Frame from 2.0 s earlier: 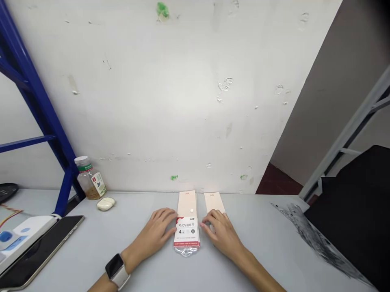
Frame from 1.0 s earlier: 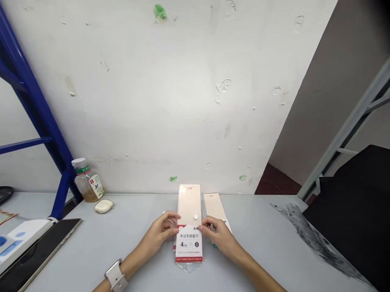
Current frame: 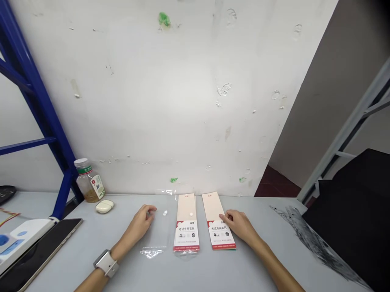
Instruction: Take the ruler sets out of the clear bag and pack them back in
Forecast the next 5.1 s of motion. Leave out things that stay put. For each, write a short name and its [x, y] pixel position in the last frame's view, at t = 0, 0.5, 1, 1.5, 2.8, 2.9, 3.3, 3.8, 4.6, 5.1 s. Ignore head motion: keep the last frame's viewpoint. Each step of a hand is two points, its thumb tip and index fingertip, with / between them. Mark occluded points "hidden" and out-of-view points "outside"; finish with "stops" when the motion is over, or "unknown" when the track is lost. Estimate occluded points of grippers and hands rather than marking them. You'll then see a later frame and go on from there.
red-label ruler set card: [218, 221] [214, 210] [214, 210] [214, 210] [214, 210] [214, 210] [214, 210] hidden hidden hidden
red-label ruler set card: [186, 222] [186, 222] [186, 222] [188, 218] [191, 225] [196, 222] [219, 215] [217, 221] [211, 209] [211, 209]
clear plastic bag: [160, 224] [164, 210] [164, 210] [164, 210] [164, 210] [164, 210] hidden hidden hidden hidden
clear plastic bag: [186, 226] [186, 226] [186, 226] [187, 222] [191, 229] [182, 224] [158, 219] [163, 210] stops
left hand: [154, 214]/[157, 211] [170, 227]/[175, 222] [178, 237]/[182, 226] [178, 234]/[183, 222] [180, 228]/[181, 226] [176, 224]/[178, 222] [154, 210]/[159, 207] [152, 215]/[153, 216] [176, 238]/[182, 228] [178, 241]/[184, 229]
right hand: [221, 215]/[233, 223] [210, 219]/[210, 225] [199, 233]/[197, 229] [200, 234]/[199, 229] [201, 224]/[203, 233] [206, 220]/[209, 229] [225, 208]/[232, 218] [224, 215]/[232, 224] [205, 225]/[202, 228] [200, 228]/[196, 226]

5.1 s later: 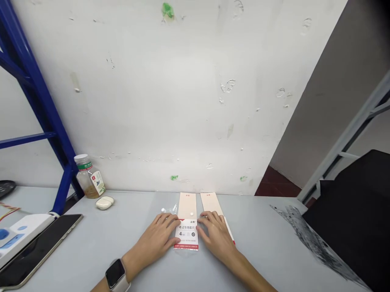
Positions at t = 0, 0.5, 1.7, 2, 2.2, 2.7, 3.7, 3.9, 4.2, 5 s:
red-label ruler set card: [188, 221] [190, 220] [211, 204] [218, 218] [218, 220] [207, 221] [204, 221] stops
clear plastic bag: [188, 224] [189, 224] [166, 211] [160, 215] [160, 218] [175, 222] stops
left hand: [179, 238]/[184, 226] [181, 234]/[182, 216] [158, 209]/[161, 204] [150, 206]/[148, 207] [154, 208]/[152, 209] [165, 218]/[165, 213] [171, 229]/[173, 208] stops
right hand: [201, 226]/[196, 224] [199, 225]/[197, 215] [222, 206]/[225, 214] [227, 212]/[230, 220] [225, 211]/[225, 210] [217, 212]/[216, 212] [206, 233]/[205, 211] stops

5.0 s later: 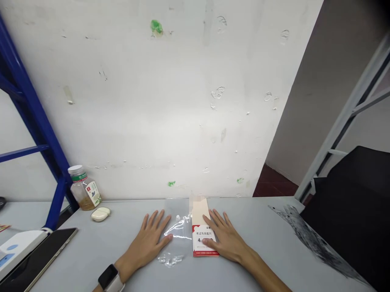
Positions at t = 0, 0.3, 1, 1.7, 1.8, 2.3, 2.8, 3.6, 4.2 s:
red-label ruler set card: [202, 226] [202, 226] [202, 226] [202, 226] [202, 226] [204, 229] [207, 224] [189, 245] [180, 248]
clear plastic bag: [177, 230] [177, 230] [177, 230] [177, 230] [177, 230] [176, 232] [174, 239] [177, 244] [179, 249]

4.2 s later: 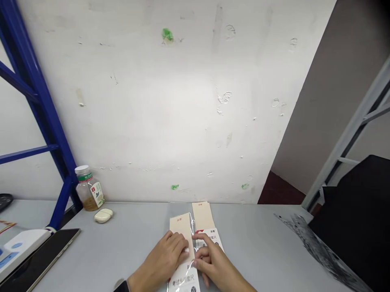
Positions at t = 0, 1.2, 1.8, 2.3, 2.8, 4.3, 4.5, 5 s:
red-label ruler set card: [205, 225] [206, 233] [211, 232] [209, 253] [213, 250] [175, 245] [158, 233] [155, 222]
red-label ruler set card: [184, 255] [156, 226] [141, 233] [141, 233] [141, 233] [141, 233] hidden hidden
clear plastic bag: hidden [179, 237] [179, 237] [174, 248] [179, 247] [173, 248] [157, 235] [155, 225]
clear plastic bag: [183, 256] [156, 230] [141, 236] [141, 236] [141, 236] [141, 236] hidden hidden
left hand: [188, 251]/[188, 256] [161, 229]/[165, 229] [178, 245]/[183, 231] [175, 234]/[178, 240] [175, 229]/[179, 234] [168, 223]/[166, 223] [150, 214]/[152, 215] [155, 229]/[154, 220]
right hand: [192, 263]/[191, 242] [215, 260]/[212, 231] [215, 233]/[215, 219] [211, 249]/[208, 232] [218, 247]/[213, 235] [194, 253]/[194, 238] [201, 242]/[200, 235] [211, 247]/[213, 223]

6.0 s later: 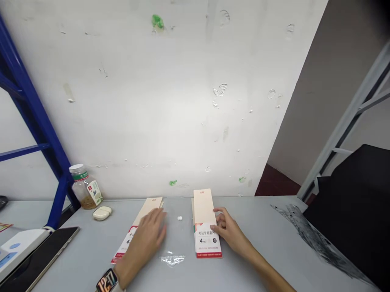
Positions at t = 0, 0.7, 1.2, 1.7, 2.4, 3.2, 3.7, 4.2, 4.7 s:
red-label ruler set card: [206, 223] [199, 241] [195, 244] [186, 248] [173, 252] [169, 235] [143, 226] [148, 225] [135, 233]
teal-label ruler set card: hidden [202, 215] [202, 215] [202, 215] [202, 215] [202, 215] [202, 215] [203, 230] hidden
clear plastic bag: [175, 231] [176, 245] [176, 249] [177, 251] [178, 254] [173, 236] [145, 229] [149, 227] [142, 232]
clear plastic bag: hidden hidden hidden hidden hidden hidden [177, 234] [177, 234] [173, 246]
left hand: [163, 226]/[167, 216] [178, 230]/[179, 233] [181, 236]/[183, 237] [182, 238]/[184, 238] [184, 238]/[188, 237] [177, 223]/[169, 211] [142, 215]/[141, 204] [153, 217]/[154, 209] [178, 235]/[182, 231]
right hand: [212, 227]/[213, 214] [206, 233]/[205, 224] [202, 238]/[201, 226] [198, 243]/[195, 227] [187, 258]/[186, 234] [190, 250]/[186, 236] [210, 238]/[210, 217] [212, 251]/[211, 226] unknown

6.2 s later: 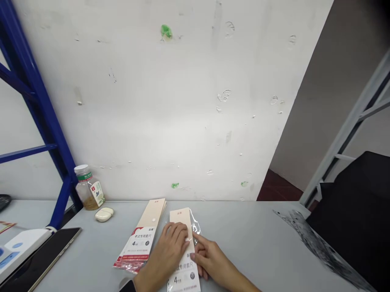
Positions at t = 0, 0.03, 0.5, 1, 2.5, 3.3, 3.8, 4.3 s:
teal-label ruler set card: [184, 251] [184, 251] [165, 231] [158, 233] [188, 232] stops
clear plastic bag: [185, 250] [185, 250] [168, 234] [158, 236] [189, 236] stops
left hand: [186, 240]/[189, 238] [185, 238]/[188, 236] [163, 215]/[161, 212] [155, 217]/[153, 216] [182, 233]/[180, 214] [174, 228]/[174, 209] [173, 226]/[174, 209] [174, 229]/[175, 210]
right hand: [190, 254]/[187, 232] [190, 252]/[188, 230] [198, 238]/[194, 225] [201, 235]/[196, 234] [208, 235]/[207, 213] [206, 229]/[204, 210] [207, 230]/[206, 209] [207, 233]/[208, 212]

